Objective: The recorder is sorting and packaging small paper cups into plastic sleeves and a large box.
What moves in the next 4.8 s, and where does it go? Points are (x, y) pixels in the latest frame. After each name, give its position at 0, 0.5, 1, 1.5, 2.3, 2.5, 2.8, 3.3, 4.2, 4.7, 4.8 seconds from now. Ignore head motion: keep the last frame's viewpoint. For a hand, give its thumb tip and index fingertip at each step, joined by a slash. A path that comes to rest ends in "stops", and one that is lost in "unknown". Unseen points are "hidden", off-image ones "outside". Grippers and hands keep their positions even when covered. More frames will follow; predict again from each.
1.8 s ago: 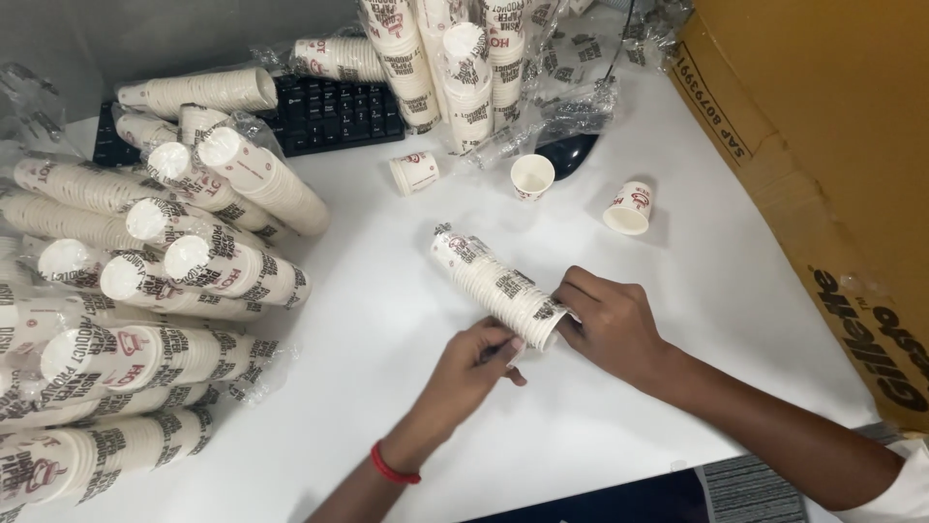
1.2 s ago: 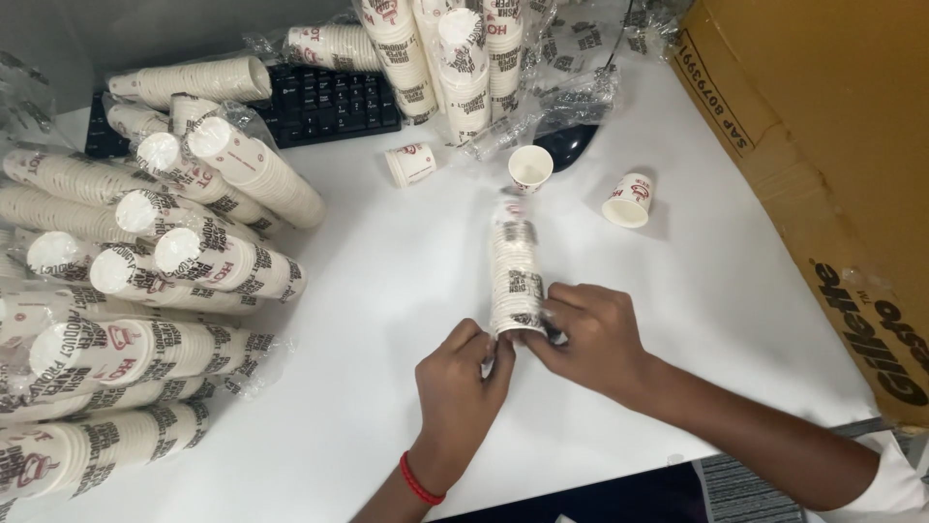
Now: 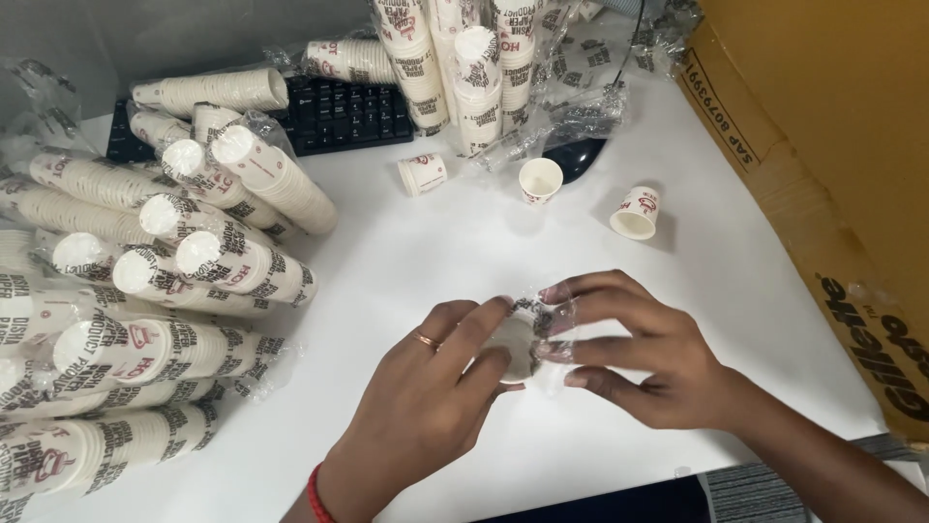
plastic sleeve of stacked paper cups: (523, 346) (522, 365) (563, 346) (522, 367) (379, 254) (319, 241) (301, 222) (283, 224) stops
small white paper cup with red print: (422, 174) (422, 174) (422, 174) (422, 174) (422, 174) (422, 174) (422, 174) (420, 180) (527, 333) (519, 335) (517, 337)
small white paper cup with red print: (636, 214) (636, 214) (636, 214) (636, 214) (636, 214) (636, 214) (636, 214) (626, 230) (614, 254) (526, 319) (516, 331)
left hand: (496, 376)/(496, 356) (532, 404)/(528, 355) (510, 378)/(507, 381) (554, 407)/(550, 394) (422, 284)/(395, 251) (346, 237)/(321, 194) (319, 223)/(318, 202) (416, 200)/(424, 156) (547, 357)/(536, 308) (539, 353)/(514, 281) (534, 353)/(510, 284)
right hand: (565, 385)/(551, 361) (547, 378)/(541, 372) (525, 419)/(524, 414) (555, 417)/(557, 405) (534, 315)/(534, 281) (528, 328)/(525, 298) (582, 279)/(579, 259) (599, 252)/(599, 221) (606, 258)/(608, 241) (527, 338)/(541, 324) (522, 344)/(530, 332)

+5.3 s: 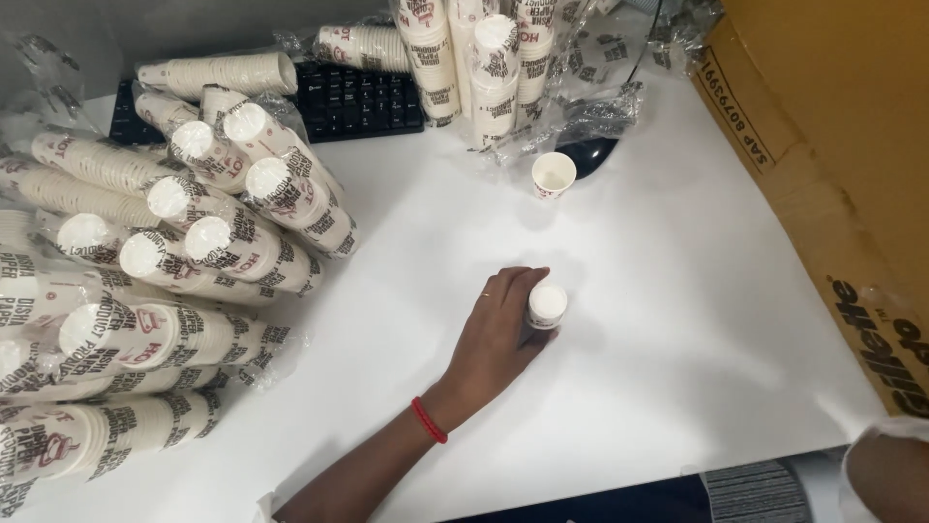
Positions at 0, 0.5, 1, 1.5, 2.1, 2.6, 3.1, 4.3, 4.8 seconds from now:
small white paper cup with red print: (543, 318) (543, 313) (543, 310) (542, 311) (535, 312) (535, 310) (529, 306) (570, 301) (570, 301)
small white paper cup with red print: (547, 304) (547, 300) (547, 297) (546, 299) (540, 299) (539, 299) (531, 295) (572, 295) (572, 295)
small white paper cup with red print: (553, 174) (553, 174) (553, 174) (553, 174) (545, 170) (546, 235) (531, 276) (573, 290) (573, 290)
large brown cardboard box: (839, 163) (839, 163) (839, 163) (839, 163) (839, 163) (839, 163) (839, 163) (839, 163) outside
left hand: (554, 333)/(543, 268) (554, 330)/(545, 270) (552, 329)/(542, 267) (554, 328)/(544, 268) (548, 326)/(538, 268) (548, 325)/(533, 266) (548, 324)/(516, 254) outside outside

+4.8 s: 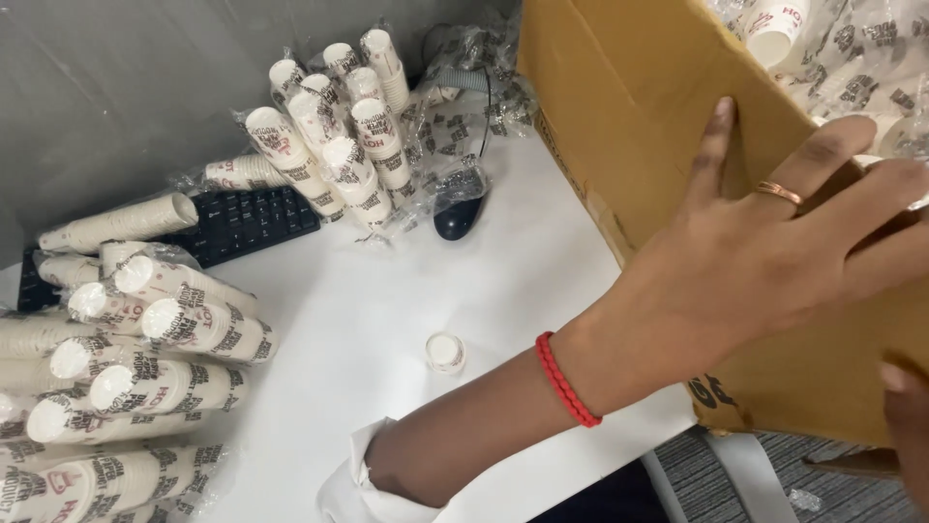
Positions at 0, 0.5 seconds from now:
large brown cardboard box: (740, 203) (772, 176)
left hand: (839, 225)/outside (873, 176)/outside

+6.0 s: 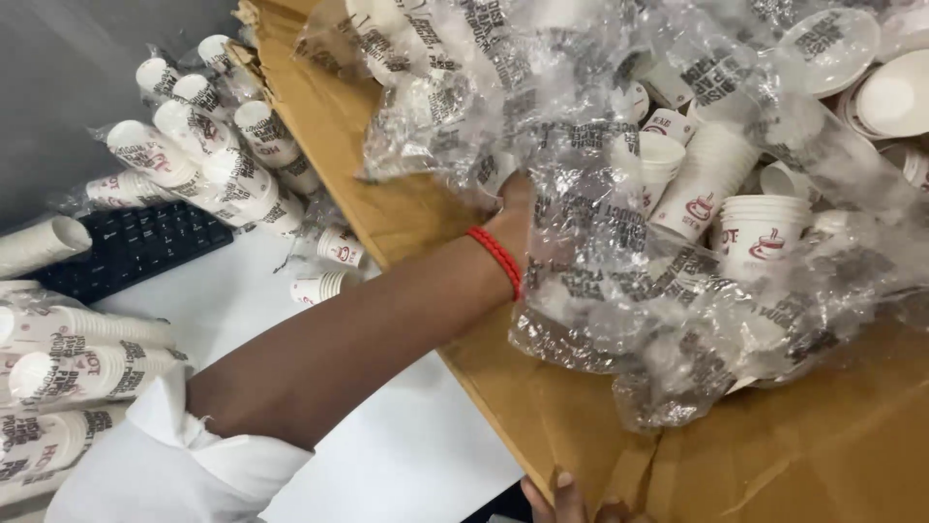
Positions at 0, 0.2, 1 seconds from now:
large brown cardboard box: hidden (658, 274) (627, 261)
handful of white paper cups: hidden (568, 287) (292, 173)
left hand: (576, 237)/(579, 210) (562, 238)/(559, 210) (317, 187)/(308, 188)

